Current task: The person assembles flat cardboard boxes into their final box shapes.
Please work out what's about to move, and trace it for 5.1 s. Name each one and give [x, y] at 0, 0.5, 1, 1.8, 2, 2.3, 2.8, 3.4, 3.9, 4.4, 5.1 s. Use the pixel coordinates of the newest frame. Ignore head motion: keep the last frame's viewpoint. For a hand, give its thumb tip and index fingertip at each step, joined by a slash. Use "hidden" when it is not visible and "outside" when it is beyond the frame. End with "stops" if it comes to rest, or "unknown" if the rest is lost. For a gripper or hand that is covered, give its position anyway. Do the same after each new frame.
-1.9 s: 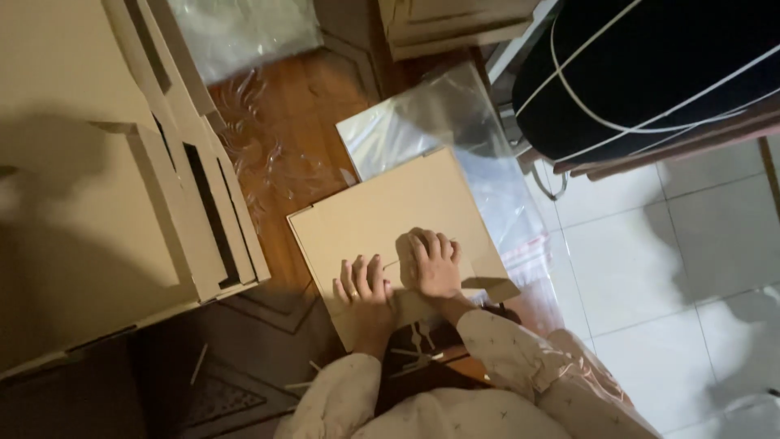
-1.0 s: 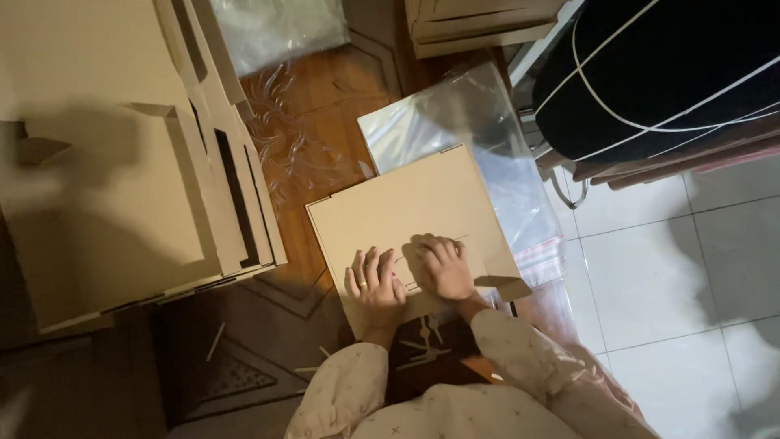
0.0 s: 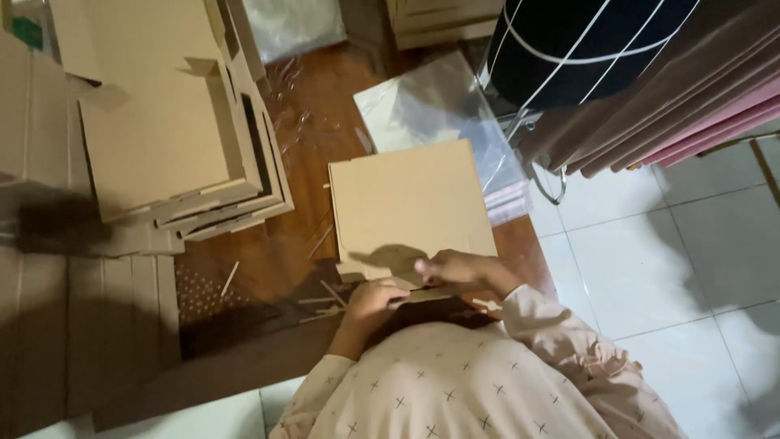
brown die-cut cardboard box: [409, 217] [412, 233] [400, 235] [402, 222] [400, 225] [397, 220] [403, 231] [414, 231] [416, 215] [402, 199] [393, 202]
left hand: [403, 303]/[406, 293] [405, 316]/[399, 297] [398, 309]/[392, 300] [352, 161]/[358, 157] [353, 162]/[354, 163] [349, 164]/[353, 166] [351, 157]/[360, 152] [382, 150]/[377, 152] [384, 133]/[375, 137] [372, 120]/[365, 123] [371, 107]/[365, 108]
right hand: [417, 266]/[426, 281] [424, 254]/[421, 220] [424, 201]/[413, 185] [394, 166]/[379, 156] [379, 162]/[379, 157] [374, 168]/[378, 161] [397, 156]/[391, 159] [405, 149]/[399, 151] [457, 134]/[459, 112] [437, 132]/[439, 109] [413, 110]/[422, 105]

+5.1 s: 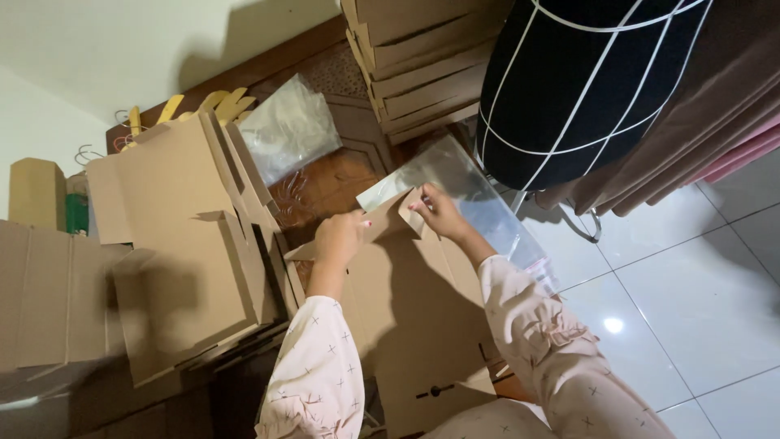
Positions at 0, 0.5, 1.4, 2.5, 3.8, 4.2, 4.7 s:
brown die-cut cardboard box: [405, 305] [407, 306] [402, 311] [456, 325] [456, 317] [448, 315] [451, 306]
left hand: [366, 220]/[360, 220] [373, 231]/[371, 232] [341, 242]/[340, 221] [365, 306]/[364, 303] [373, 288]/[380, 287] [375, 287]/[376, 288] [389, 293]/[384, 288]
right hand: [409, 208]/[416, 200] [416, 223]/[421, 217] [424, 232]/[424, 225] [401, 297]/[415, 271] [365, 314]/[362, 307] [350, 304]/[353, 300] [353, 297]/[352, 296]

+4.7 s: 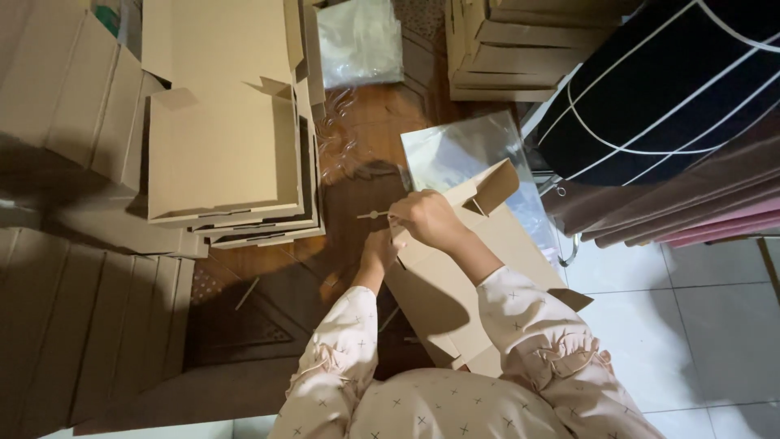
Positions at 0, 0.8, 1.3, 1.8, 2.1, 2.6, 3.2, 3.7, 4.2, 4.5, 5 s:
brown die-cut cardboard box: [473, 268] [464, 257] [459, 238] [442, 259] [452, 248] [455, 245] [477, 267] [479, 291] [465, 288] stops
left hand: [405, 240]/[399, 235] [394, 238]/[383, 228] [409, 249]/[388, 234] [379, 206]/[376, 204] [394, 203]/[391, 198] [391, 210]/[388, 204] [393, 235]/[418, 224] [403, 261]/[431, 251] [416, 260]/[419, 251] [418, 269]/[417, 256] [414, 270]/[419, 256]
right hand: [399, 221]/[399, 220] [442, 285]/[442, 258] [442, 304]/[439, 265] [476, 218]/[486, 204] [476, 192]/[496, 169] [489, 179]/[488, 176] [539, 214]/[504, 202] [454, 263]/[457, 234] [450, 263]/[449, 236] [460, 249]/[454, 232] [480, 248]/[484, 228]

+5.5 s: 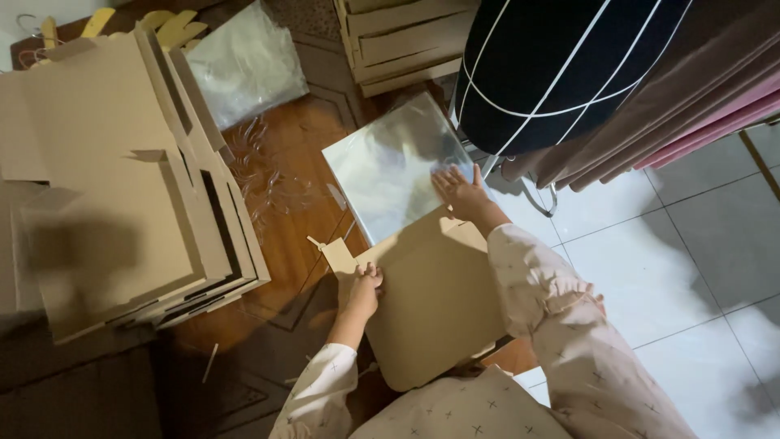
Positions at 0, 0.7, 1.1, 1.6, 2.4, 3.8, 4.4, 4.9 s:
brown die-cut cardboard box: [433, 295] [431, 288] [446, 288] [439, 284] [441, 281] [384, 238] stops
left hand: [379, 283]/[386, 273] [379, 291]/[381, 274] [366, 282]/[349, 251] [357, 274]/[347, 259] [351, 332]/[343, 298] [433, 331]/[418, 263] [428, 247]/[411, 198] [453, 249]/[425, 208]
right hand: [450, 213]/[433, 173] [463, 220]/[458, 205] [414, 279]/[404, 249] [409, 280]/[398, 250] [497, 243]/[481, 223] [470, 281]/[464, 261] [480, 312]/[460, 266] [457, 351]/[465, 303]

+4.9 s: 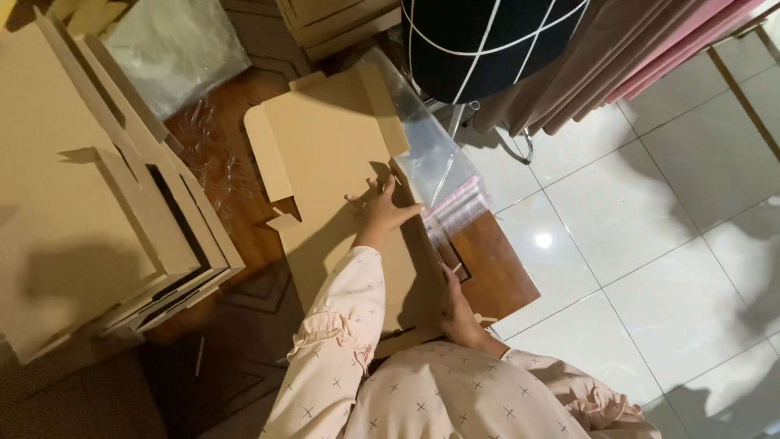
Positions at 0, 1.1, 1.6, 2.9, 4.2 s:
brown die-cut cardboard box: [353, 213] [350, 217] [343, 206] [334, 210] [340, 202]
left hand: [422, 211]/[389, 172] [395, 255]/[394, 205] [405, 258]/[388, 208] [331, 321]/[276, 312] [363, 322]/[335, 284]
right hand: [438, 310]/[439, 262] [428, 277]/[405, 260] [406, 247]/[398, 212] [346, 260]/[279, 227] [338, 262]/[306, 222]

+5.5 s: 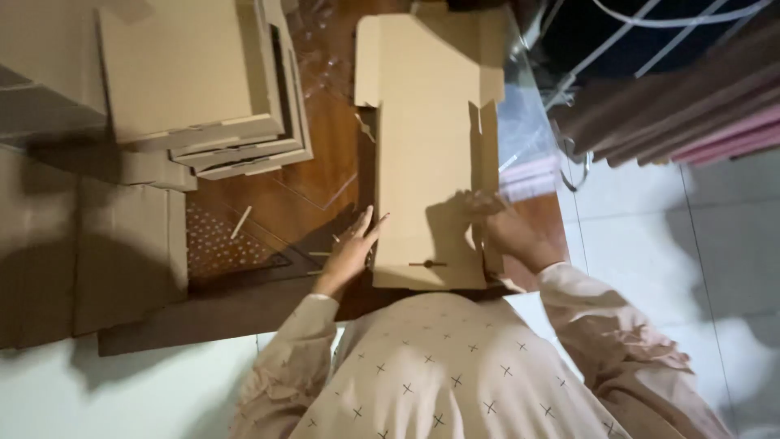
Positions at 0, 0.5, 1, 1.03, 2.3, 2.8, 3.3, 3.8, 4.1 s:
brown die-cut cardboard box: [427, 146] [439, 145] [438, 145] [437, 144] [442, 146] [444, 145] [439, 148] stops
left hand: [365, 248]/[379, 213] [373, 251]/[398, 239] [364, 249]/[376, 242] [364, 250]/[377, 242] [375, 231]/[383, 226] [405, 254]/[389, 227] [386, 246]/[386, 219] [404, 239]/[401, 233] [407, 228]/[404, 221]
right hand: [488, 225]/[464, 207] [508, 259]/[497, 233] [523, 239]/[507, 230] [522, 241]/[505, 231] [516, 263]/[492, 250] [515, 259]/[506, 249] [510, 228]/[504, 225] [491, 236]/[494, 228] [480, 228]/[483, 213]

